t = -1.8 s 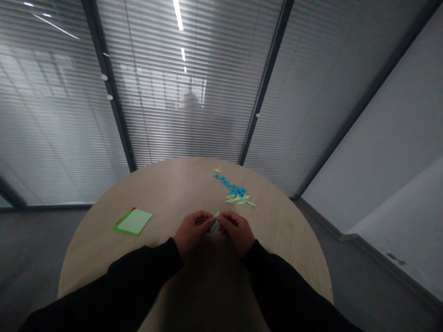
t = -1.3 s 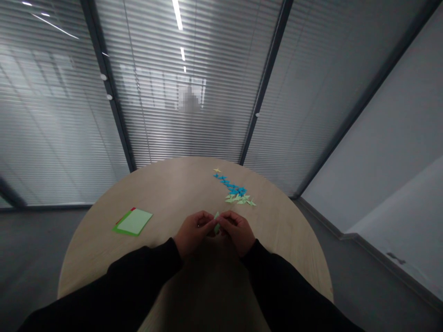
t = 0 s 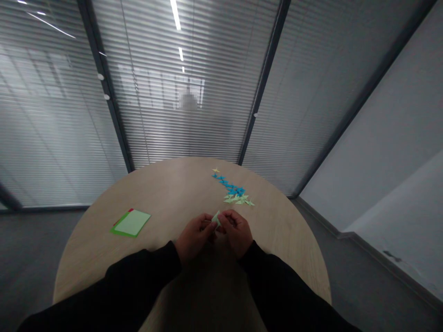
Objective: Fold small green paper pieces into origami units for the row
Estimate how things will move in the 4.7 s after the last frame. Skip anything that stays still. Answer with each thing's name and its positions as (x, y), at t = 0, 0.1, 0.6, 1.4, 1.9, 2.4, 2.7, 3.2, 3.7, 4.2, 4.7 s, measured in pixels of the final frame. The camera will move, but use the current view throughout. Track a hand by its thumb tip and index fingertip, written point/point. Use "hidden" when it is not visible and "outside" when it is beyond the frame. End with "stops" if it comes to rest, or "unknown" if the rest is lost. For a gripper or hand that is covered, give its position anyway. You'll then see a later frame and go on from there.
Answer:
right hand: (219, 215)/(220, 219) (220, 215)/(221, 219) (219, 215)/(219, 218) (217, 215)/(220, 226) (219, 216)/(222, 226) (220, 224)/(217, 222) (218, 225)/(215, 225) (217, 228)/(215, 228) (217, 225)/(215, 226) (217, 223)/(217, 225) (217, 223)/(222, 216)

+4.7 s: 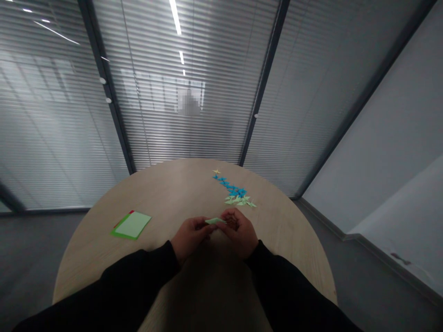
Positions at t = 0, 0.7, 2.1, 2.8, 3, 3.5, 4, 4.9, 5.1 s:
right hand: (218, 224)/(223, 218) (218, 224)/(219, 219) (219, 222)/(219, 225) (220, 222)/(216, 223) (218, 221)/(219, 220) (218, 224)/(214, 216) (218, 225)/(215, 224) (219, 226)/(220, 225) (217, 225)/(222, 221)

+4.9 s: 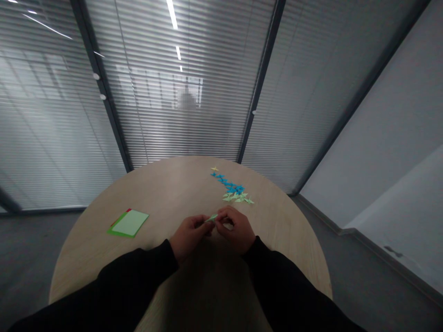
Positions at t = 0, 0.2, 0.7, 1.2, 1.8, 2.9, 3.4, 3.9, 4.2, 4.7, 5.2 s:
left hand: (216, 222)/(214, 229) (216, 222)/(215, 229) (215, 221)/(213, 228) (214, 221)/(211, 228) (212, 215)/(211, 216) (214, 218)/(211, 217) (215, 217)/(211, 218) (214, 217)/(213, 213) (216, 218)/(215, 219) (215, 217)/(214, 219) (215, 221)/(214, 227)
right hand: (217, 222)/(218, 222) (216, 222)/(220, 218) (215, 221)/(221, 213) (214, 220)/(217, 214) (216, 218)/(214, 219) (215, 218)/(222, 213) (216, 217)/(222, 214) (213, 220)/(216, 213) (214, 218)/(216, 216) (215, 217)/(216, 217) (217, 222)/(219, 225)

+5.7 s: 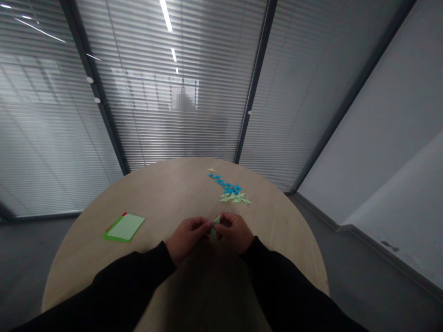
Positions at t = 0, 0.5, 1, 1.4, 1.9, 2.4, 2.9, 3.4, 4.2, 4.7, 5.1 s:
small light green folded paper: (215, 225) (213, 224) (211, 221) (212, 221) (211, 222) (209, 219) (212, 217) (212, 217) (211, 216) stops
left hand: (214, 223)/(213, 232) (214, 221)/(213, 230) (211, 219)/(209, 227) (213, 223)/(212, 226) (214, 223)/(212, 228) (211, 218)/(210, 222) (211, 219)/(210, 218) (213, 220)/(211, 222) (209, 219)/(209, 219) stops
right hand: (213, 227)/(217, 227) (211, 225)/(219, 223) (213, 223)/(216, 219) (210, 227)/(214, 220) (211, 222)/(214, 223) (213, 219)/(213, 216) (213, 218)/(216, 216) (213, 221)/(215, 220) (212, 220)/(214, 222) (211, 219)/(211, 218) (211, 219)/(210, 219)

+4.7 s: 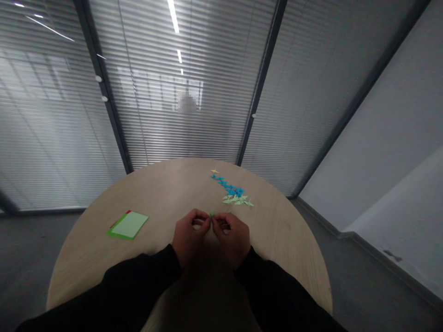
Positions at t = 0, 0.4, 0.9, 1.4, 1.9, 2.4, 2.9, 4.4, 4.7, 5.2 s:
left hand: (211, 219)/(209, 219) (211, 218)/(209, 219) (210, 220)/(207, 218) (210, 217)/(208, 214) (212, 218)/(211, 216) (213, 218)/(211, 218) (213, 219)/(211, 219) (216, 223)/(213, 228) (219, 225)/(214, 230) (219, 227)/(214, 229)
right hand: (214, 220)/(214, 219) (214, 221)/(212, 220) (213, 222)/(209, 222) (214, 223)/(205, 216) (215, 219)/(217, 219) (214, 222)/(215, 222) (212, 221)/(215, 221) (217, 217)/(219, 221) (217, 218)/(217, 222) (221, 214)/(220, 220)

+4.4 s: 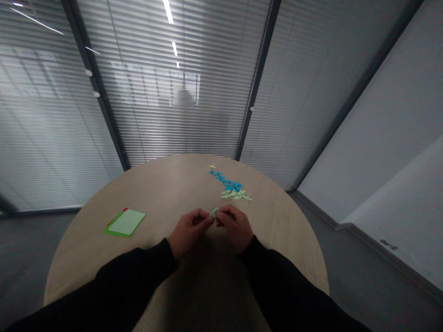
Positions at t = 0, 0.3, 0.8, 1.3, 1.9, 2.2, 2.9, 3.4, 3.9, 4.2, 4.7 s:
right hand: (215, 212)/(217, 215) (215, 213)/(215, 216) (218, 208)/(218, 215) (215, 213)/(217, 217) (209, 227)/(210, 215) (208, 228)/(209, 216) (211, 222)/(210, 223) (208, 228)/(209, 220) (212, 225)/(207, 224) (213, 217)/(211, 218) (213, 214)/(213, 215)

